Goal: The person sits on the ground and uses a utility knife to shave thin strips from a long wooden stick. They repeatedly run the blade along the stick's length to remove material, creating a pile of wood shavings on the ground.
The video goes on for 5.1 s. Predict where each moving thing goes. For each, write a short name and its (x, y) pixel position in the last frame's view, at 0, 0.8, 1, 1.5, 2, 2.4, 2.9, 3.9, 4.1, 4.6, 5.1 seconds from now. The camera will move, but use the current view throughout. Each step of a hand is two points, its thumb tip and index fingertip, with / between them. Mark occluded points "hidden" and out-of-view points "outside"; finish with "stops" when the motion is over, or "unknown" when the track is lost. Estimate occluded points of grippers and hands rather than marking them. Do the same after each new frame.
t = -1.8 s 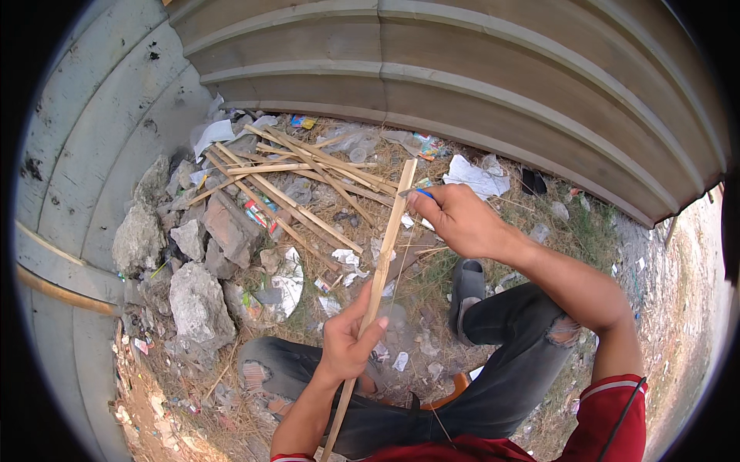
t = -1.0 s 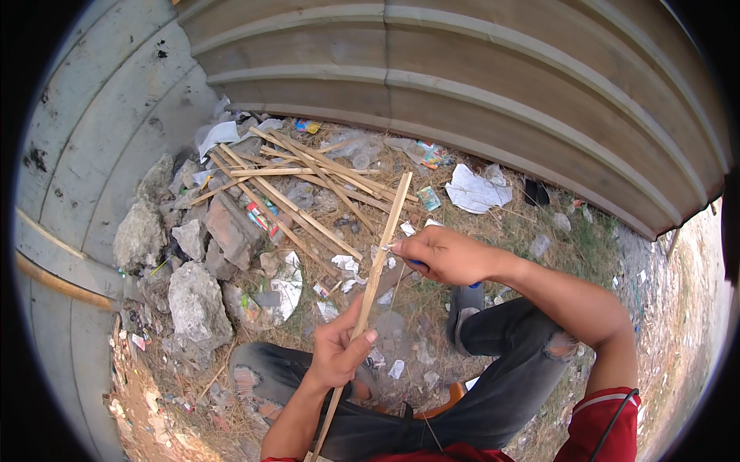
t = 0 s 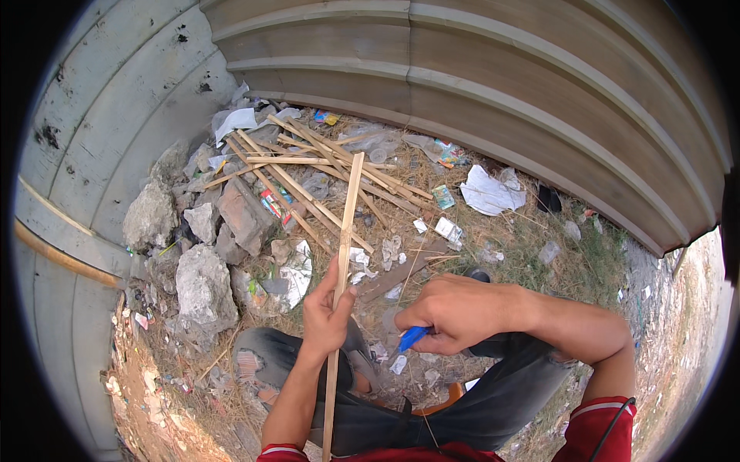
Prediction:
long flat wooden stick: (339, 303) (365, 311) (363, 312) (369, 318) (364, 314) (363, 315) (381, 328) (367, 325) (359, 323) (366, 326) (367, 332)
blue utility knife: (413, 337) (407, 253) (408, 242) (446, 211) (407, 259) (415, 226) (469, 192) (434, 228) (407, 282) (428, 230) (469, 196)
left hand: (352, 290)/(341, 258) (378, 312)/(369, 272) (377, 312)/(368, 274) (379, 324)/(378, 285) (370, 320)/(381, 287) (370, 317)/(386, 287) (381, 338)/(401, 306) (373, 310)/(385, 277) (365, 306)/(380, 275) (372, 308)/(386, 277) (364, 323)/(384, 291)
right hand: (414, 341)/(415, 324) (401, 263)/(418, 259) (403, 249)/(422, 245) (434, 218)/(452, 224) (401, 270)/(417, 262) (406, 235)/(428, 228) (438, 199)/(454, 215) (416, 240)/(441, 230) (398, 290)/(421, 279) (417, 236)/(438, 233) (443, 197)/(456, 214)

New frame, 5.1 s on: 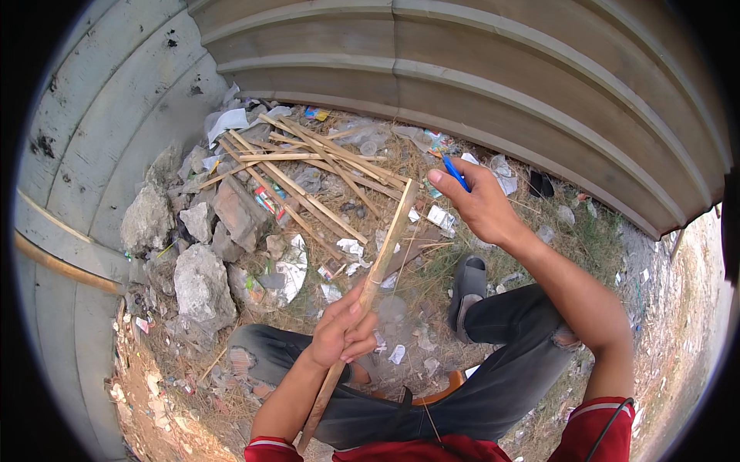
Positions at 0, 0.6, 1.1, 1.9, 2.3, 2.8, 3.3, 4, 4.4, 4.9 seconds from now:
blue utility knife: (457, 176) (428, 205) (395, 254) (396, 236) (459, 180) (424, 206) (421, 207) (405, 218) (460, 178) (421, 225)
left hand: (358, 304)/(377, 273) (377, 303)/(379, 266) (371, 296)/(368, 259) (365, 294)/(367, 262) (364, 308)/(375, 276) (350, 308)/(372, 275) (369, 312)/(372, 270) (364, 306)/(354, 260) (376, 318)/(368, 269) (377, 319)/(368, 274)
right hand: (431, 177)/(446, 195) (396, 233)/(417, 213) (391, 257)/(409, 245) (391, 235)/(417, 232) (429, 186)/(453, 199) (398, 233)/(414, 226) (395, 236)/(417, 223) (392, 226)/(419, 225) (429, 182)/(439, 202) (388, 247)/(405, 250)

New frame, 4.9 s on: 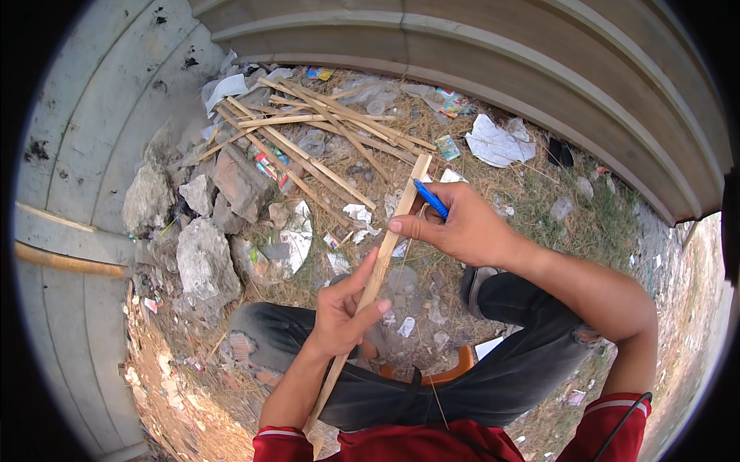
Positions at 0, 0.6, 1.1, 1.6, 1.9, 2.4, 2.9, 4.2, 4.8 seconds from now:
long flat wooden stick: (370, 293) (374, 301) (364, 295) (367, 301) (367, 302) (367, 298) (373, 297) (393, 265) (394, 259)
blue utility knife: (432, 200) (456, 127) (408, 249) (475, 159) (437, 190) (421, 225) (433, 192) (456, 154) (446, 162)
left hand: (382, 306)/(372, 254) (383, 303)/(369, 254) (378, 294)/(363, 247) (381, 301)/(371, 257) (385, 301)/(371, 252) (379, 310)/(373, 255) (388, 309)/(371, 251) (387, 315)/(381, 268) (381, 318)/(381, 273)
right hand: (393, 227)/(414, 228) (440, 131)/(458, 143) (398, 262)/(416, 246) (445, 163)/(464, 171) (399, 205)/(409, 208) (386, 267)/(408, 236) (400, 205)/(404, 201) (452, 161)/(460, 168) (450, 163)/(453, 185)

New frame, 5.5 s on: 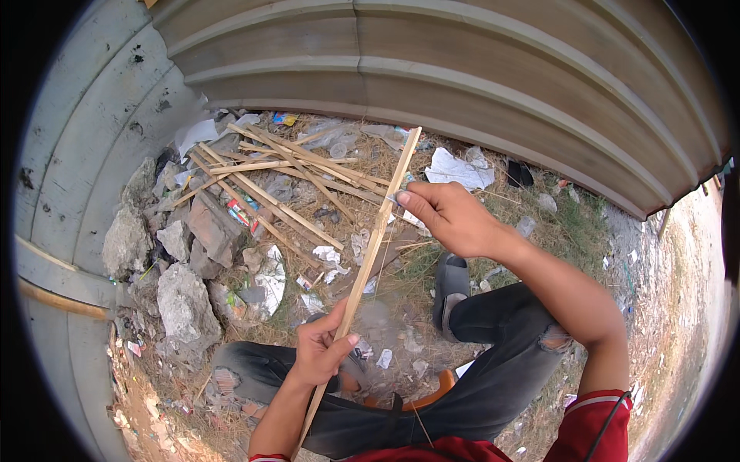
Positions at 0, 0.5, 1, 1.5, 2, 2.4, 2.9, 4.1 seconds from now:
blue utility knife: (399, 198) (373, 240) (402, 198) (428, 227) (399, 207) (427, 229) (431, 226) (416, 191)
right hand: (404, 200)/(420, 216) (376, 242)/(392, 250) (400, 202)/(417, 218) (406, 204)/(418, 235) (399, 207)/(416, 222) (397, 205)/(424, 232) (399, 209)/(416, 231) (389, 204)/(409, 212)

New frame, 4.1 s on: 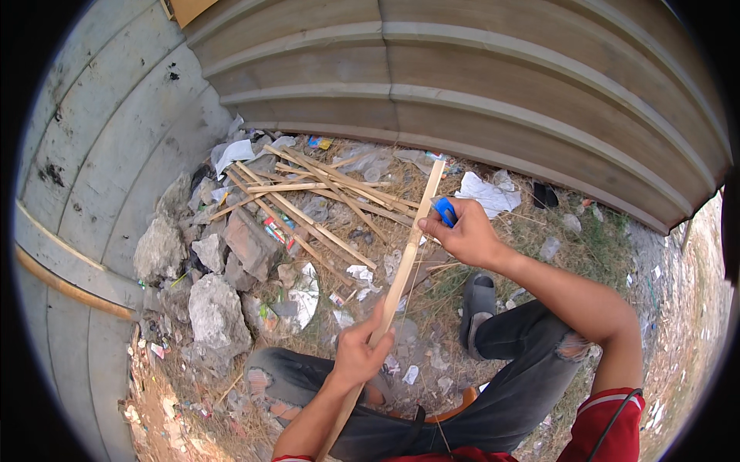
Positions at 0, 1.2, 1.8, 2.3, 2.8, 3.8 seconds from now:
long flat wooden stick: (390, 306) (343, 300) (388, 310) (396, 312) (389, 316) (398, 313)
blue utility knife: (445, 213) (484, 201) (430, 246) (429, 282) (432, 258) (457, 210)
left hand: (389, 334)/(380, 304) (349, 314)/(345, 284) (385, 338)/(391, 306) (384, 350)/(391, 317) (384, 350)/(390, 316) (392, 348)/(391, 311)
right hand: (421, 224)/(439, 232) (460, 223)/(480, 211) (418, 257)/(443, 259) (419, 290)/(438, 281) (428, 254)/(446, 250) (454, 214)/(459, 210)

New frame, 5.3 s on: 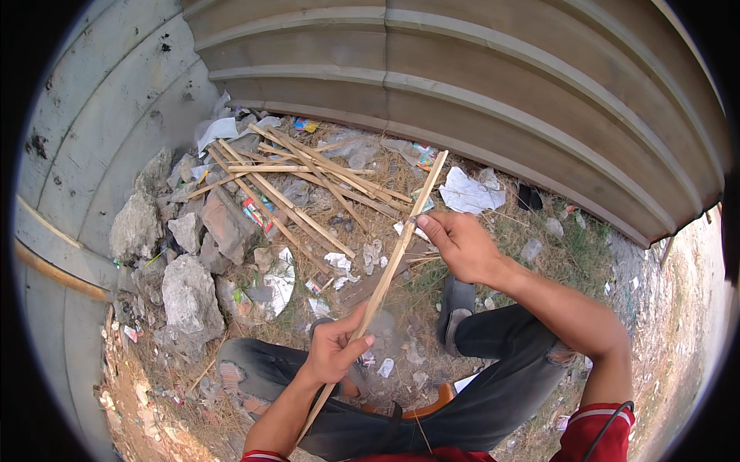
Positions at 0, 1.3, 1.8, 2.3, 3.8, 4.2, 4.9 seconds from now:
long flat wooden stick: (378, 297) (359, 299) (41, 262) (318, 299) (379, 248) (371, 249) (373, 252)
blue utility knife: (417, 221) (419, 236) (398, 274) (397, 265) (395, 283) (382, 273) (370, 325)
left hand: (368, 342)/(368, 304) (359, 325)/(350, 289) unknown
right hand: (420, 225)/(426, 242) (407, 253)/(422, 252) (389, 299)/(401, 285) (353, 238)/(355, 257) (360, 287)/(372, 290) (376, 289)/(389, 281) (367, 337)/(384, 321)

